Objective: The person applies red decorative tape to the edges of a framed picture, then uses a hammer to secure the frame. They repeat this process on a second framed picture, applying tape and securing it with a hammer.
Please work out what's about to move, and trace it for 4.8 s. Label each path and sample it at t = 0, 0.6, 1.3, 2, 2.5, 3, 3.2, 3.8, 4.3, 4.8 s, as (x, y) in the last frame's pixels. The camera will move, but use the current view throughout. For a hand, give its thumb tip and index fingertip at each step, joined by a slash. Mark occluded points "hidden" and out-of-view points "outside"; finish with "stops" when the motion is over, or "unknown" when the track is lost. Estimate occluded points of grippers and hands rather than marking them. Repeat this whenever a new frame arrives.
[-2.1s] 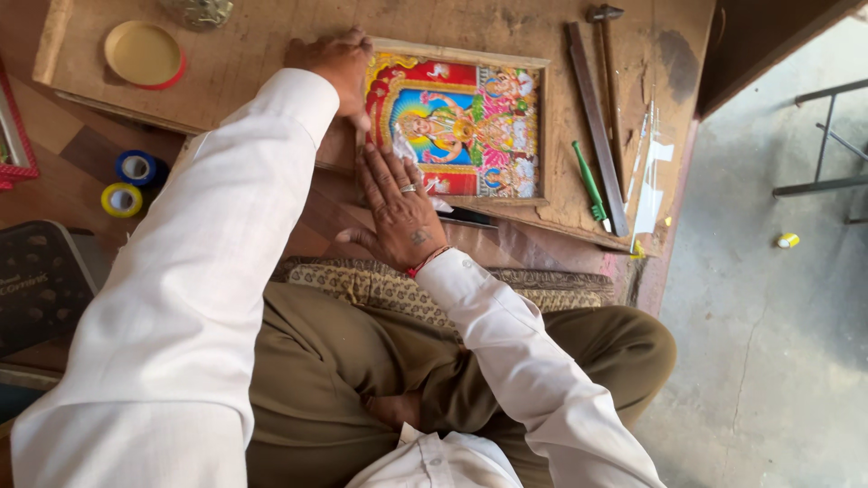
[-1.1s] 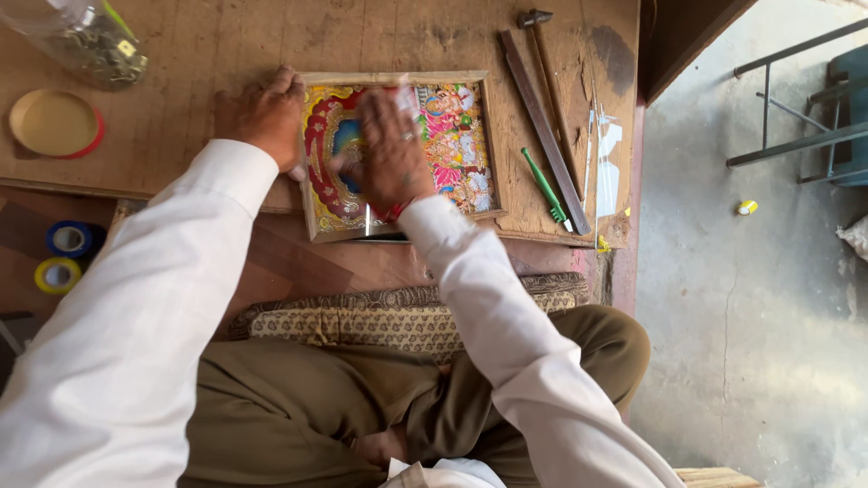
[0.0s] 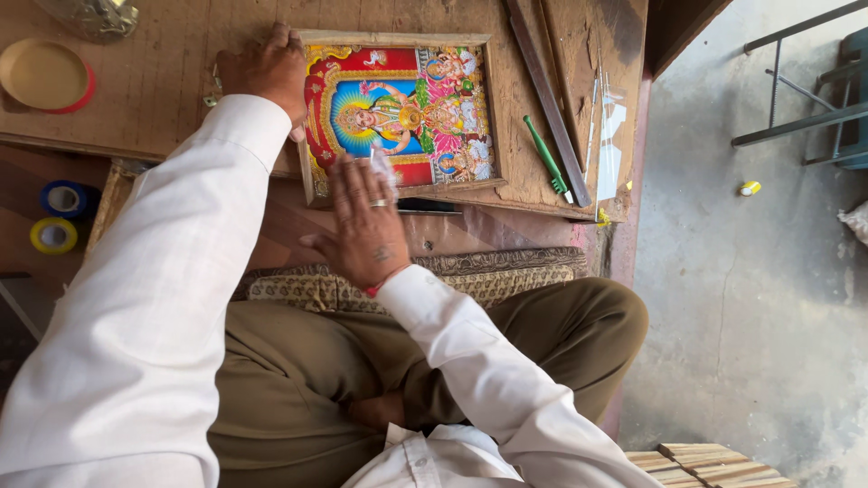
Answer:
crumpled white wiping cloth: (382, 168) (521, 172) (520, 174) (554, 169) (550, 177) (498, 182) (498, 180) (502, 172) (552, 139) (467, 81)
clear glass pane: (400, 115) (395, 117) (398, 116) (441, 25) (409, 114) (401, 121) (398, 121) (395, 114) (403, 112) (402, 120)
left hand: (297, 119)/(291, 20) (298, 133)/(290, 25) (370, 204)/(391, 161) outside (381, 5)/(379, 14) (381, 21)/(382, 9) (340, 86)/(319, 23) (323, 194)/(317, 146) (343, 195)/(317, 129) (304, 137)/(311, 39)
right hand: (313, 240)/(347, 168) (467, 201)/(495, 153) (514, 187)/(525, 158) (551, 174)/(563, 154) (542, 174)/(551, 161) (485, 200)/(507, 158) (485, 195)/(507, 157) (485, 187)/(502, 150) (524, 145)/(562, 116) (457, 94)/(475, 65)

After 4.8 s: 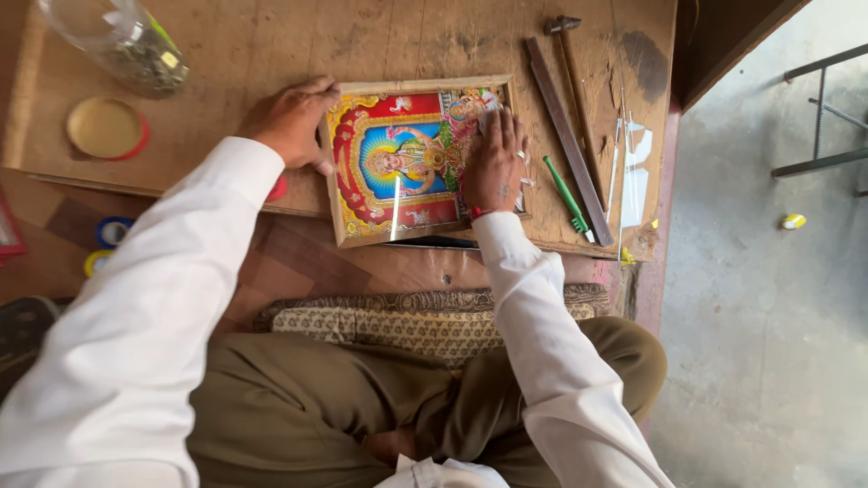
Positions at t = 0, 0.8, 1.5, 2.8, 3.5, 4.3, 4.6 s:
crumpled white wiping cloth: (488, 122) (506, 79) (518, 84) (501, 194) (488, 95) (382, 216) (509, 205)
left hand: (330, 177)/(341, 88) (330, 173)/(332, 84) stops
right hand: (478, 135)/(496, 107) (451, 93)/(504, 69) (459, 100)/(513, 70) (445, 229)/(473, 183) (404, 127)/(442, 75) (333, 280)/(346, 222) (471, 247)/(473, 205)

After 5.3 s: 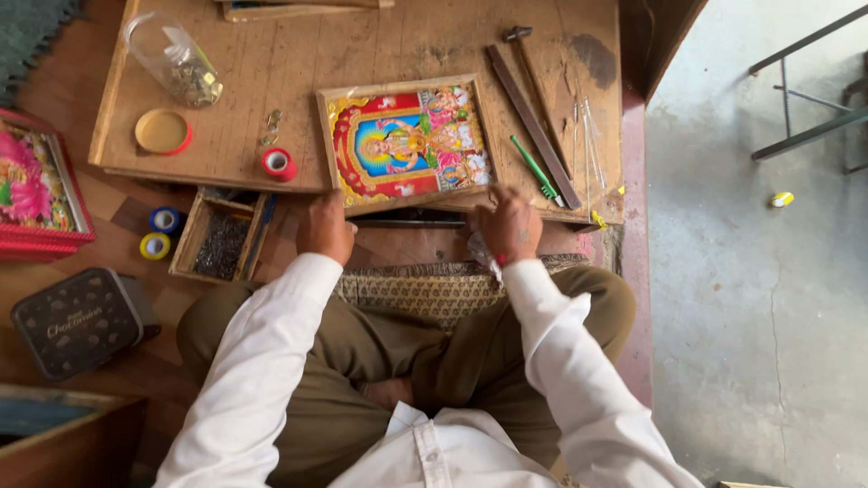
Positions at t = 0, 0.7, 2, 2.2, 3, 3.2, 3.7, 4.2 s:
crumpled white wiping cloth: (481, 249) (510, 237) stops
red dotted tape roll: (278, 164) (278, 164) (451, 220) (455, 225) (372, 242) (320, 237) stops
left hand: (355, 226)/(342, 194) (344, 207)/(344, 205) (440, 240)/(440, 221) (457, 246)/(455, 228) (391, 251)/(366, 243) (348, 242)/(323, 239) (337, 229)/(327, 220) (337, 227)/(327, 219)
right hand: (483, 206)/(488, 190) (482, 186)/(487, 171) (476, 218)/(466, 204) (477, 218)/(473, 213) (484, 211)/(486, 214) (502, 199)/(507, 203) stops

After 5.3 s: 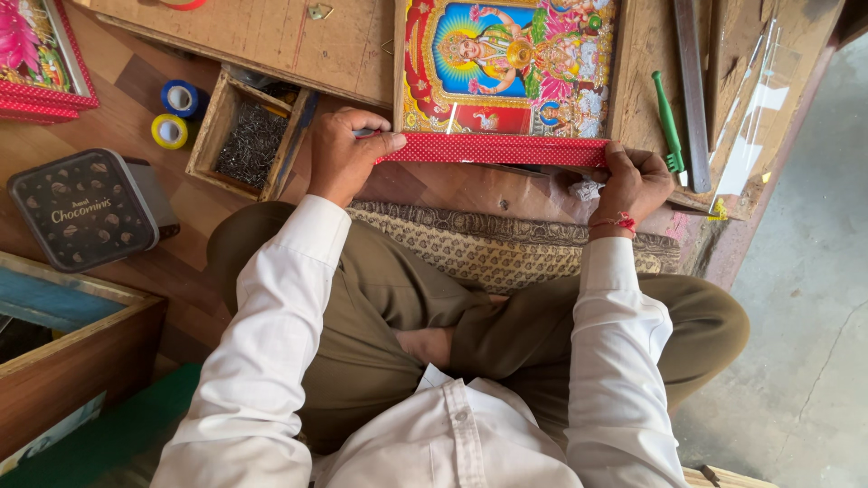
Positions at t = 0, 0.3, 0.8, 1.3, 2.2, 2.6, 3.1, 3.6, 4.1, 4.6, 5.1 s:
wood-framed deity picture: (509, 54) (509, 54) (509, 54) (509, 54) (497, 54) (497, 55) (501, 55) (501, 51) (521, 76) (556, 122) (484, 146)
red dotted tape roll: (372, 141) (376, 147) (378, 144) (379, 145) (395, 146) hidden hidden hidden (408, 180) (488, 240) (635, 273)
left hand: (401, 138)/(387, 130) (400, 138)/(391, 131) (406, 131)/(397, 126) (403, 131)/(399, 124) (396, 137)/(407, 99) (428, 143)/(418, 94) (441, 151)/(422, 96) (422, 138)/(421, 92) (415, 96)/(407, 74) (472, 177)/(464, 165) (452, 164)/(355, 102)
right hand: (617, 141)/(619, 157) (613, 140)/(617, 153) (621, 135)/(630, 130) (407, 190)/(418, 122) (563, 140)/(593, 122) (563, 151)/(596, 104) (576, 152)/(597, 104) (589, 151)/(594, 103) (677, 104)/(687, 50) (568, 171)/(566, 156) (578, 235)/(575, 199)

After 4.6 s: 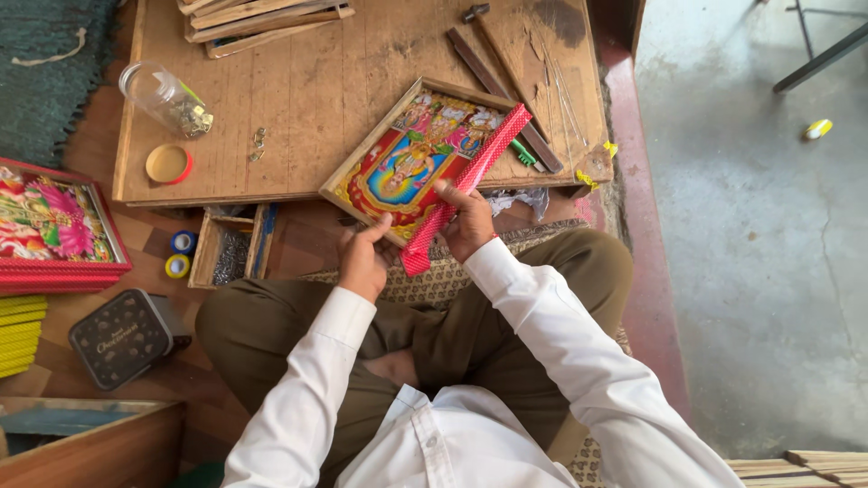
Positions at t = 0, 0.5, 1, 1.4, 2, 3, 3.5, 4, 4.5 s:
wood-framed deity picture: (425, 160) (357, 182) (390, 225) (394, 224) (404, 226) (386, 221) (383, 221) (389, 226) (387, 234)
red dotted tape roll: (415, 260) (494, 224) (495, 200) (496, 181) (501, 187) (482, 184) (481, 182) (490, 186) (501, 189)
left hand: (385, 218)/(381, 214) (347, 202)/(277, 189) (388, 243)/(360, 227) (401, 214)/(391, 206) (398, 203)/(394, 215) (365, 241)/(364, 206) (342, 238)/(334, 212) (365, 232)/(368, 198) (455, 227)/(474, 198)
right hand: (443, 185)/(441, 178) (428, 207)/(417, 185) (441, 217)/(413, 203) (441, 226)/(423, 207) (418, 207)/(429, 202) (412, 224)/(397, 206) (401, 223)/(393, 206) (406, 228)/(398, 200) (503, 181)/(499, 177)

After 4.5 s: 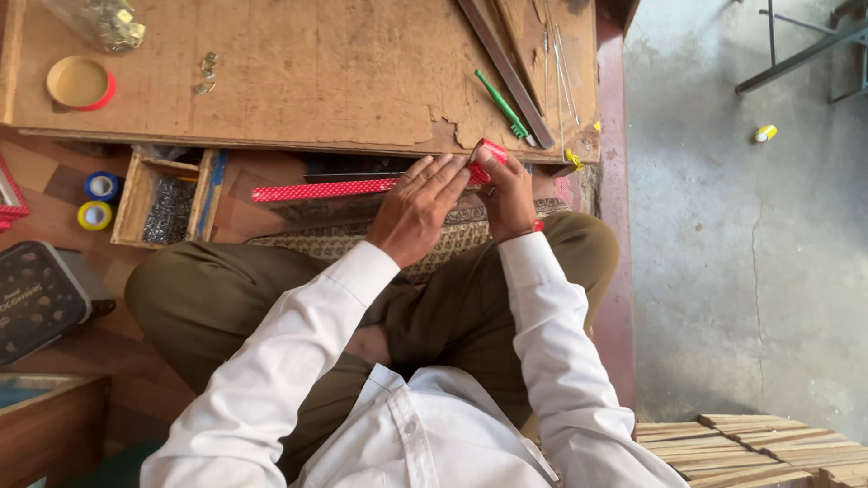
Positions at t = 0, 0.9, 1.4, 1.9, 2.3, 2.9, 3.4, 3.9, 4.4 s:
wood-framed deity picture: (364, 198) (366, 201) (371, 198) (369, 184) (337, 125) (353, 101) (360, 93) stops
red dotted tape roll: (488, 160) (506, 182) (509, 179) (483, 188) (461, 195) (427, 206) (420, 199) (418, 202) (278, 198)
left hand: (440, 197)/(464, 168) (479, 189)/(478, 170) (463, 194)/(453, 184) (292, 201)/(278, 180) (254, 171)/(209, 156) (306, 152)/(315, 155) (321, 185)/(310, 191) (429, 224)/(421, 208) (304, 194)/(273, 191)
right hand: (493, 152)/(487, 147) (501, 176)/(510, 171) (496, 172)/(520, 165) (436, 175)/(453, 144) (421, 144)/(426, 125) (434, 151)/(418, 155) (431, 143)/(416, 151) stops

